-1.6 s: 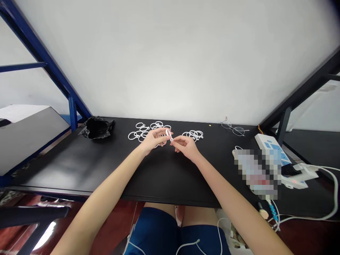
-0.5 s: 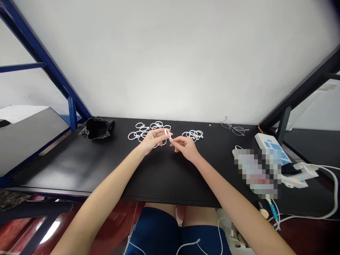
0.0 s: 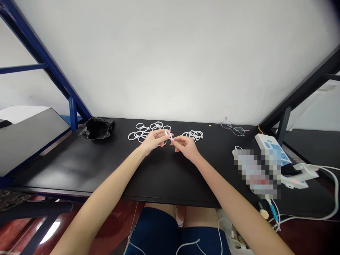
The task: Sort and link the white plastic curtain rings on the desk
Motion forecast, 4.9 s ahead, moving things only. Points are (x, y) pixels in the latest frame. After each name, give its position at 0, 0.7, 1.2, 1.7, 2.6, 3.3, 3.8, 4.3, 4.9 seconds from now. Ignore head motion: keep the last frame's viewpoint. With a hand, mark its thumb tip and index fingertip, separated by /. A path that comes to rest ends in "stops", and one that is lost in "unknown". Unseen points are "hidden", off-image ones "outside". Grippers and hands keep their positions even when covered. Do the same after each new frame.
white plastic curtain ring: (169, 135) (187, 133) (181, 137) stops
white plastic curtain ring: hidden hidden hidden hidden (151, 135) (169, 143) (176, 142) (176, 140) (178, 139)
left hand: (170, 136)/(171, 132) (160, 126)/(159, 128) (157, 136)/(158, 135) (156, 138)/(155, 135) (153, 140)/(156, 135) (167, 140)/(166, 136) (172, 145)/(172, 141) (172, 143)/(172, 141) (173, 142)/(173, 141)
right hand: (172, 141)/(172, 142) (190, 133)/(191, 134) (189, 137)/(189, 137) (188, 136)/(188, 137) (187, 137)/(188, 138) (175, 140)/(176, 141) (177, 138)/(178, 138) (173, 145)/(173, 136) (173, 141)/(174, 136)

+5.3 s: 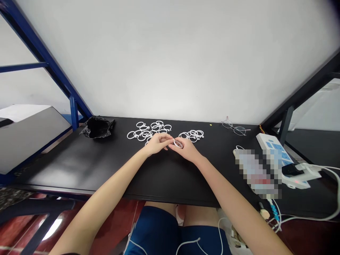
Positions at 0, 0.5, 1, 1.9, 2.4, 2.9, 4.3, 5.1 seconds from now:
white plastic curtain ring: (177, 144) (175, 144) (181, 140) (193, 134) (194, 134) hidden hidden hidden
white plastic curtain ring: hidden hidden hidden hidden hidden hidden (166, 139) (176, 137)
left hand: (175, 141)/(174, 141) (175, 142)/(175, 143) (174, 144)/(174, 144) (170, 134)/(171, 138) (167, 132)/(168, 136) (161, 133)/(162, 130) (165, 131)/(165, 131) (165, 132)/(165, 131)
right hand: (170, 146)/(174, 147) (174, 140)/(177, 152) (175, 143)/(176, 153) (197, 126)/(191, 134) (190, 135)/(193, 131) (192, 130)/(192, 132) (175, 140)/(175, 139) (177, 141)/(181, 140)

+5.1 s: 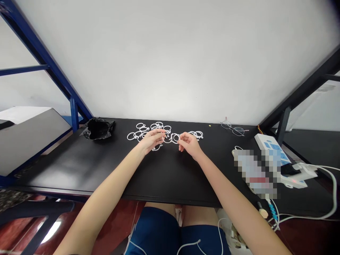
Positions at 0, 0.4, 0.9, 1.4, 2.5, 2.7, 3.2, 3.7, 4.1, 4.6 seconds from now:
white plastic curtain ring: (176, 138) (173, 145) (174, 150) (169, 143) hidden hidden hidden hidden (169, 143) (169, 143)
white plastic curtain ring: (166, 137) (161, 131) (164, 129) (164, 131) (171, 139) (171, 141) (169, 144) (168, 146) (170, 149) (170, 150)
left hand: (165, 134)/(165, 132) (162, 130)/(160, 128) (165, 134)/(163, 128) (165, 132)/(164, 131) (173, 143)/(173, 143) (173, 145)/(174, 144) (174, 146)/(176, 141) (174, 146)/(171, 148) (178, 153)/(170, 152) (177, 152)/(166, 152)
right hand: (177, 142)/(180, 141) (175, 142)/(177, 142) (169, 146)/(171, 148) (170, 143)/(170, 141) (173, 143)/(171, 135) (171, 143)/(170, 140) (172, 142)/(170, 143) (170, 144)/(172, 147) (171, 143)/(170, 152) (170, 144)/(168, 150)

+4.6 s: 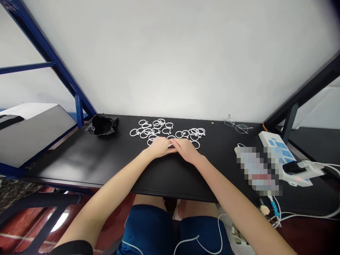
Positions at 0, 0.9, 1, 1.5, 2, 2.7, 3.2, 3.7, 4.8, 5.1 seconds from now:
white plastic curtain ring: (172, 146) (185, 133) (185, 133) (180, 140) (180, 140) hidden hidden hidden hidden hidden
left hand: (179, 149)/(167, 149) (175, 141)/(172, 130) (175, 143)/(174, 133) (174, 145)/(173, 142) (175, 140)/(175, 141) (177, 139)/(175, 138) (177, 140)/(175, 138) (177, 141)/(176, 138) (174, 139)/(172, 137) (174, 139)/(171, 136)
right hand: (172, 140)/(169, 146) (187, 129)/(191, 137) (188, 129)/(191, 136) (188, 132)/(189, 136) (180, 136)/(181, 136) (175, 141)/(177, 139) stops

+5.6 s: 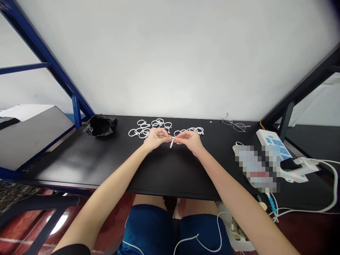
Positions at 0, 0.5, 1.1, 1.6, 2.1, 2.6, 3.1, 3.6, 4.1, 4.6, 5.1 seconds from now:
white plastic curtain ring: hidden hidden hidden (165, 131) (166, 134) (170, 133) (170, 137) (171, 138) (168, 141) stops
left hand: (172, 139)/(167, 137) (173, 137)/(169, 135) (170, 133)/(168, 133) (163, 133)/(165, 133) (164, 138)/(168, 138) (168, 138)/(170, 140) (173, 139)/(175, 133) (173, 141)/(174, 136) (167, 143)/(166, 143) stops
right hand: (174, 139)/(176, 138) (174, 137)/(176, 136) (178, 134)/(180, 133) (185, 133)/(185, 134) (187, 133)/(186, 133) (177, 138)/(177, 135) (176, 139)/(175, 139) (173, 140)/(172, 141) (170, 144)/(169, 144) (169, 144)/(168, 145) (169, 144)/(168, 146)

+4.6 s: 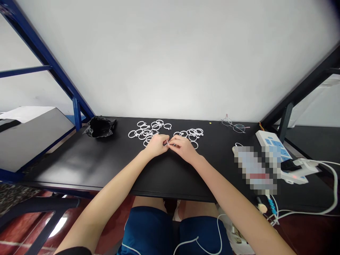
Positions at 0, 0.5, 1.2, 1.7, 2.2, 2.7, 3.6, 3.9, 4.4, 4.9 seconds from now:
white plastic curtain ring: (168, 143) (168, 142) (177, 134) (177, 136) (177, 136) (177, 136) hidden hidden hidden hidden
white plastic curtain ring: hidden hidden hidden (154, 146) (159, 140) (159, 144) stops
white plastic curtain ring: hidden hidden hidden hidden (159, 137) (156, 134) (158, 136) (158, 137) (156, 130) (158, 125)
left hand: (165, 145)/(163, 145) (165, 145)/(163, 146) (166, 139)/(167, 135) (154, 141)/(159, 140) (158, 135)/(159, 136) (159, 125)/(157, 127) (160, 128)/(159, 134) (159, 126)/(156, 134) (157, 123)/(156, 131) (159, 125)/(160, 129)
right hand: (168, 145)/(167, 147) (168, 145)/(167, 147) (181, 135)/(181, 137) (187, 139)/(185, 136) (186, 137)/(184, 136) stops

